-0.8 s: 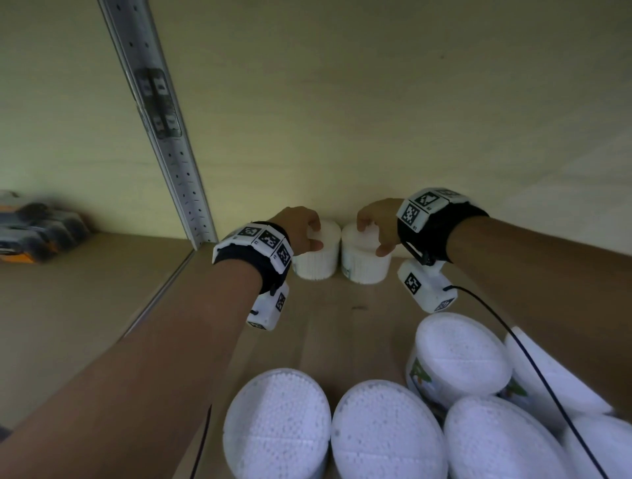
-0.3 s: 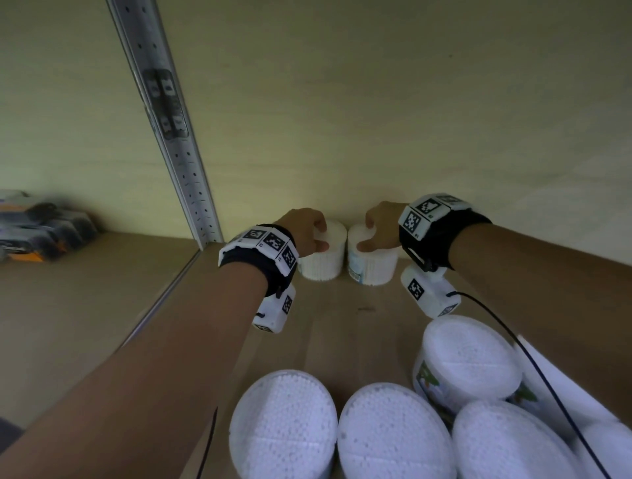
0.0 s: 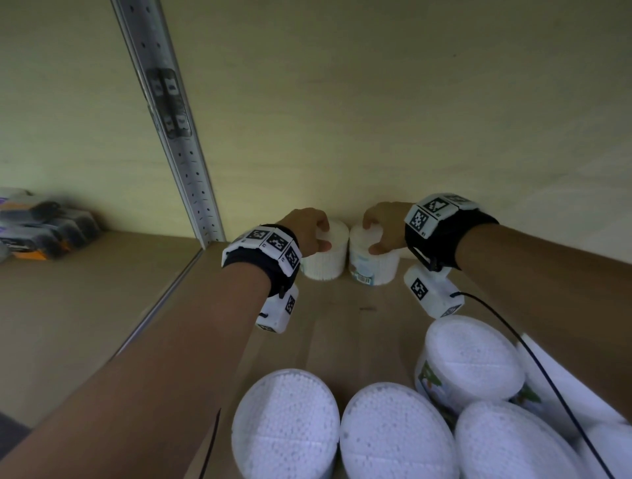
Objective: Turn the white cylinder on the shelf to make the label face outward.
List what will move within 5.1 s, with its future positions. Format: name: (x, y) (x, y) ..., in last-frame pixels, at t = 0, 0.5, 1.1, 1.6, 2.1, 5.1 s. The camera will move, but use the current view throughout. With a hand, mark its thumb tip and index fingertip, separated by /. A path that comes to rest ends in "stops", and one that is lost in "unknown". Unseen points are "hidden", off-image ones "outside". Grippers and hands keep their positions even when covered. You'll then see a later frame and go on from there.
white cylindrical cotton swab tub: (325, 254) (325, 254) (325, 254) (326, 254) (328, 255) (318, 301)
white cylindrical cotton swab tub: (373, 257) (375, 256) (374, 257) (374, 257) (374, 257) (379, 305)
left hand: (328, 243)/(325, 227) (328, 243)/(325, 226) (328, 242)/(325, 226) (334, 242)/(323, 228) (324, 229)/(325, 220) (322, 288)/(324, 264)
right hand: (368, 246)/(367, 220) (363, 231)/(379, 218) (378, 244)/(367, 220) (377, 249)/(365, 223) (377, 250)/(367, 226) (385, 278)/(379, 258)

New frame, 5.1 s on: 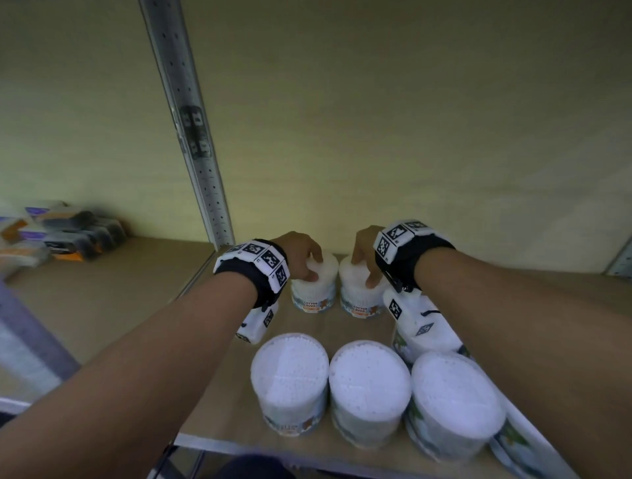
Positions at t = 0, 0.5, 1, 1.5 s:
white cylindrical cotton swab tub: (314, 285) (306, 314) (302, 326) (314, 333)
white cylindrical cotton swab tub: (362, 289) (361, 310) (362, 327) (366, 328)
left hand: (317, 276)/(319, 259) (309, 312)/(311, 288) (304, 326)/(307, 300) (346, 311)/(338, 282)
right hand: (367, 269)/(364, 255) (356, 313)/(358, 289) (368, 334)/(356, 296) (404, 320)/(411, 307)

